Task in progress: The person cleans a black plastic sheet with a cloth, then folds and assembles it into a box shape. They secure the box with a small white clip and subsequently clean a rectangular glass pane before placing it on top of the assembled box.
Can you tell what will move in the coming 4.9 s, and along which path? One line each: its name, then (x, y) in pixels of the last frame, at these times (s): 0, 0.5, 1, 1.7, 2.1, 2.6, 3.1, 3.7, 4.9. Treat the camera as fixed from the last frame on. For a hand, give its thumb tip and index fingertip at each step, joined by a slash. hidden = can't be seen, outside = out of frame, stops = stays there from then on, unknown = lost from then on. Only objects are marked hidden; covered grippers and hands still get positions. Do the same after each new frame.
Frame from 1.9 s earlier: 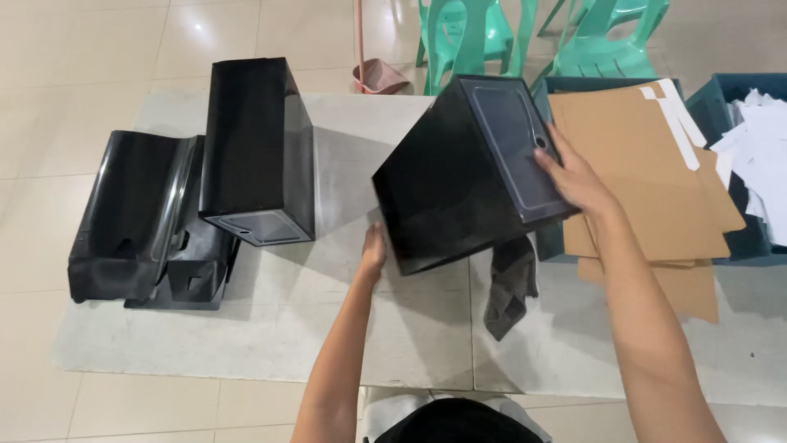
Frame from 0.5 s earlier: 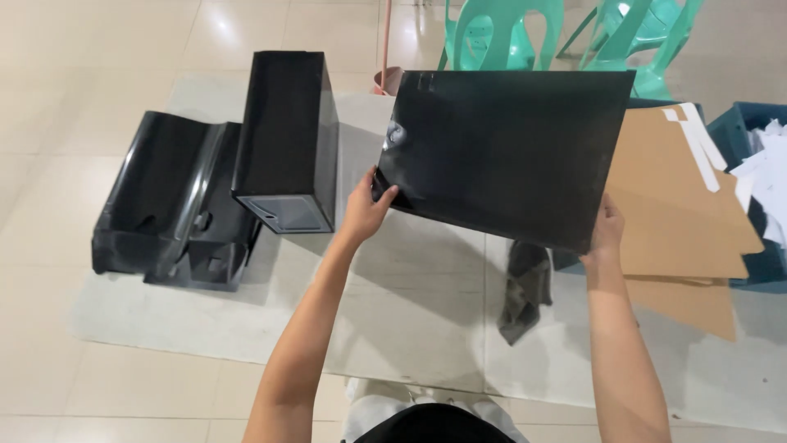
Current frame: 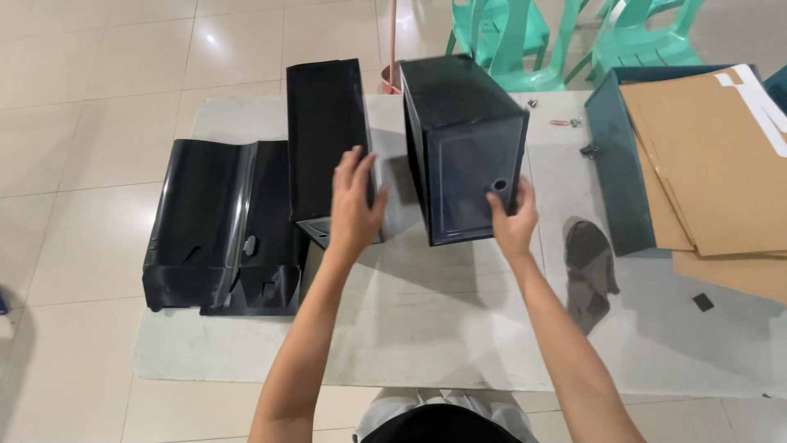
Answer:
black plastic box with clear door: (462, 148) (407, 140) (410, 137) (410, 137) (410, 137) (410, 137) (410, 137) hidden (385, 150)
black plastic box with clear door: (330, 145) (334, 145) (334, 143) (334, 143) (334, 143) (334, 143) (334, 143) hidden (310, 157)
black plastic sheet: (224, 228) (224, 228) (224, 228) (224, 228) (224, 228) (233, 215) (213, 209) (304, 162) (506, 172)
left hand: (385, 190)/(372, 155) (327, 190)/(298, 178) (307, 185)/(277, 165) (344, 239)/(328, 214) (309, 296)/(290, 275) (299, 292)/(268, 258) (294, 310)/(265, 260) (289, 258)/(275, 229) (430, 210)/(435, 196)
right hand: (490, 194)/(516, 175) (434, 223)/(448, 198) (440, 229)/(480, 192) (394, 279)/(389, 265) (324, 267)/(340, 256) (311, 253)/(329, 242) (280, 235)/(290, 232) (396, 212)/(402, 200) (560, 230)/(551, 231)

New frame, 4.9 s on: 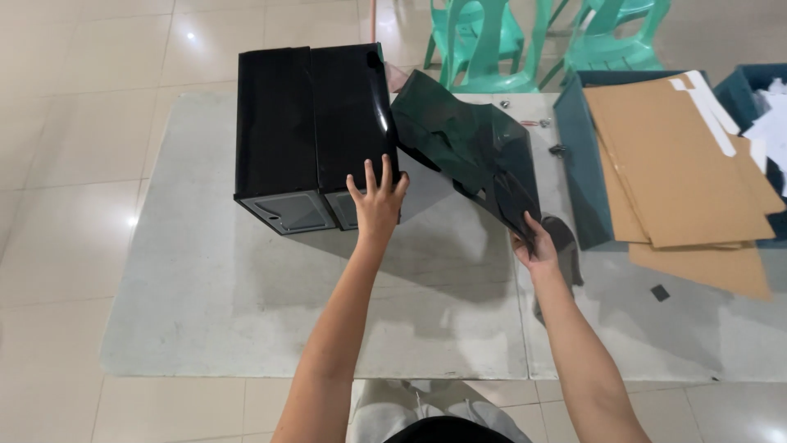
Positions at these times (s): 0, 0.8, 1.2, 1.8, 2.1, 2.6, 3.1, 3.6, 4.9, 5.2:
black plastic box with clear door: (354, 129) (255, 134) (235, 129) stops
black plastic box with clear door: (280, 135) (171, 125) (151, 107) stops
black plastic sheet: (473, 154) (388, 206) (358, 209) (352, 212) (352, 212) (364, 189) (350, 164) (391, 164) (423, 157) (424, 156)
dark gray cloth: (562, 256) (562, 256) (562, 256) (534, 246) (528, 229) (491, 199) (430, 147) (496, 190) (435, 197) (435, 200)
clear pane with black frame: hidden hidden hidden hidden hidden hidden (407, 215) (407, 215) (402, 258) (386, 260)
left hand: (397, 188)/(402, 173) (272, 208)/(269, 191) (380, 274)/(377, 236) (439, 242)/(405, 215) (425, 226)/(429, 196) (428, 214)/(435, 183) (404, 190)/(410, 165) (437, 216)/(439, 182) (370, 231)/(366, 213) (379, 227)/(370, 211)
right hand: (526, 212)/(517, 213) (435, 260)/(437, 257) (431, 264)/(460, 245) (506, 265)/(527, 238) (502, 246)/(517, 225) (472, 219)/(476, 199) (428, 169)/(428, 144) (483, 214)/(490, 191) (436, 218)/(447, 185) (438, 220)/(450, 187)

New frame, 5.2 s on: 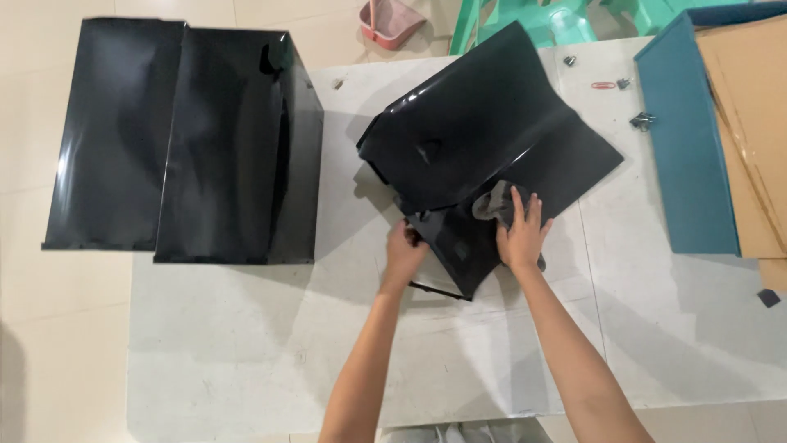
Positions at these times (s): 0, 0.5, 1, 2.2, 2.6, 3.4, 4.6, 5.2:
dark gray cloth: (504, 212) (514, 229) (510, 227) (561, 139) (470, 157) (464, 94) (479, 144) (488, 142)
clear pane with black frame: (437, 273) (353, 211) (344, 211) stops
left hand: (429, 241)/(414, 220) (352, 215)/(328, 192) (470, 229)/(472, 194) (471, 213)/(432, 187) (453, 210)/(431, 184) (456, 216)/(423, 192) (461, 214)/(425, 191) (460, 211)/(424, 188)
right hand: (500, 226)/(516, 186) (509, 246)/(519, 209) (485, 246)/(486, 204) (547, 151)/(565, 116) (471, 170)/(463, 141) (472, 111)/(471, 78) (494, 159)/(473, 136) (502, 152)/(491, 136)

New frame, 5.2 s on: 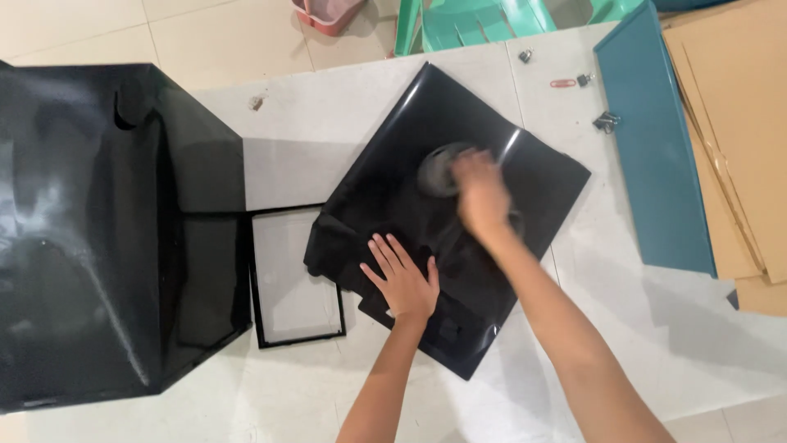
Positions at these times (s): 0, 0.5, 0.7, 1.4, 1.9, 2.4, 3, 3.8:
black plastic sheet: (445, 218) (445, 218) (449, 214) (462, 225) (462, 225) (462, 225) (450, 218) (451, 210)
dark gray cloth: (455, 177) (401, 198) (508, 171) (424, 162) (402, 177) (410, 262) (588, 221) (521, 245)
left hand: (430, 258)/(386, 236) (431, 265)/(389, 239) (397, 265)/(371, 237) (392, 260)/(351, 235) (394, 267)/(358, 239) (414, 284)/(356, 230) (415, 281)/(387, 245) (401, 299)/(378, 265)
right hand: (472, 183)/(458, 163) (396, 214)/(397, 180) (481, 172)/(515, 146) (415, 164)/(426, 132) (408, 187)/(403, 155) (411, 276)/(409, 250) (573, 217)/(592, 194) (520, 261)/(523, 228)

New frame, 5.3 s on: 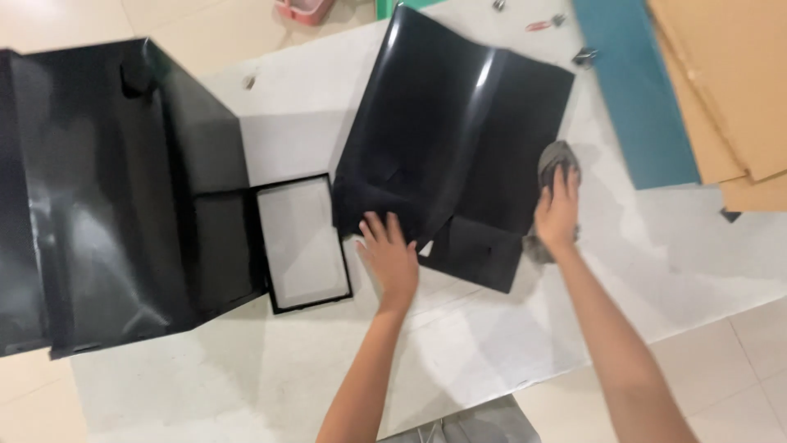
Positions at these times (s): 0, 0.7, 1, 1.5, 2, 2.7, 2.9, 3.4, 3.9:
black plastic sheet: (453, 150) (465, 175) (571, 160) (498, 178) (474, 148) stops
dark gray cloth: (556, 187) (548, 226) (642, 169) (470, 223) (497, 133) (473, 98) (456, 118) (434, 50) (400, 133)
left hand: (417, 243)/(390, 211) (547, 220)/(509, 175) (535, 198)/(513, 166) (410, 233)/(380, 199) (425, 236)/(404, 203) (447, 251)/(403, 204) (446, 250)/(402, 203) (448, 246)/(404, 202) (447, 244)/(403, 201)
right hand: (544, 189)/(560, 163) (557, 205)/(534, 191) (659, 165)/(644, 122) (469, 236)/(473, 196) (489, 141)/(495, 108) (459, 98)/(462, 68) (441, 132)/(439, 99) (423, 67)/(422, 38) (405, 139)/(386, 117)

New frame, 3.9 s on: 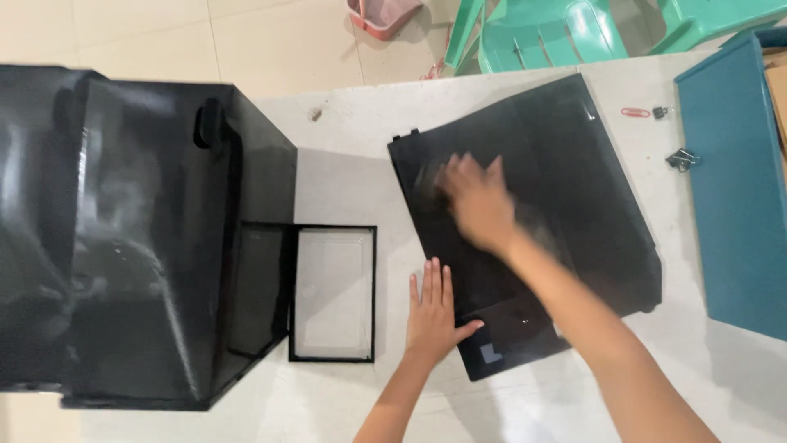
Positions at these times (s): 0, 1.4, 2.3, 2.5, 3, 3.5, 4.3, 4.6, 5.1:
black plastic sheet: (526, 225) (526, 225) (526, 225) (526, 225) (526, 225) (528, 248) (471, 262) stops
dark gray cloth: (453, 194) (455, 157) (473, 260) (443, 273) (439, 285) (566, 228) (553, 216) (532, 278) (524, 305)
left hand: (481, 323)/(441, 266) (481, 322)/(440, 266) (469, 326)/(443, 296) (468, 325)/(443, 296) (463, 327)/(439, 300) (473, 321)/(445, 287) (503, 294)/(476, 253) (499, 294)/(478, 251) (496, 293)/(468, 250)
right hand: (456, 201)/(440, 175) (449, 169)/(441, 138) (476, 273)/(462, 255) (459, 279)/(444, 259) (458, 302)/(434, 282) (551, 233)/(566, 206) (548, 227)/(554, 203) (539, 283)/(532, 262) (521, 326)/(517, 293)

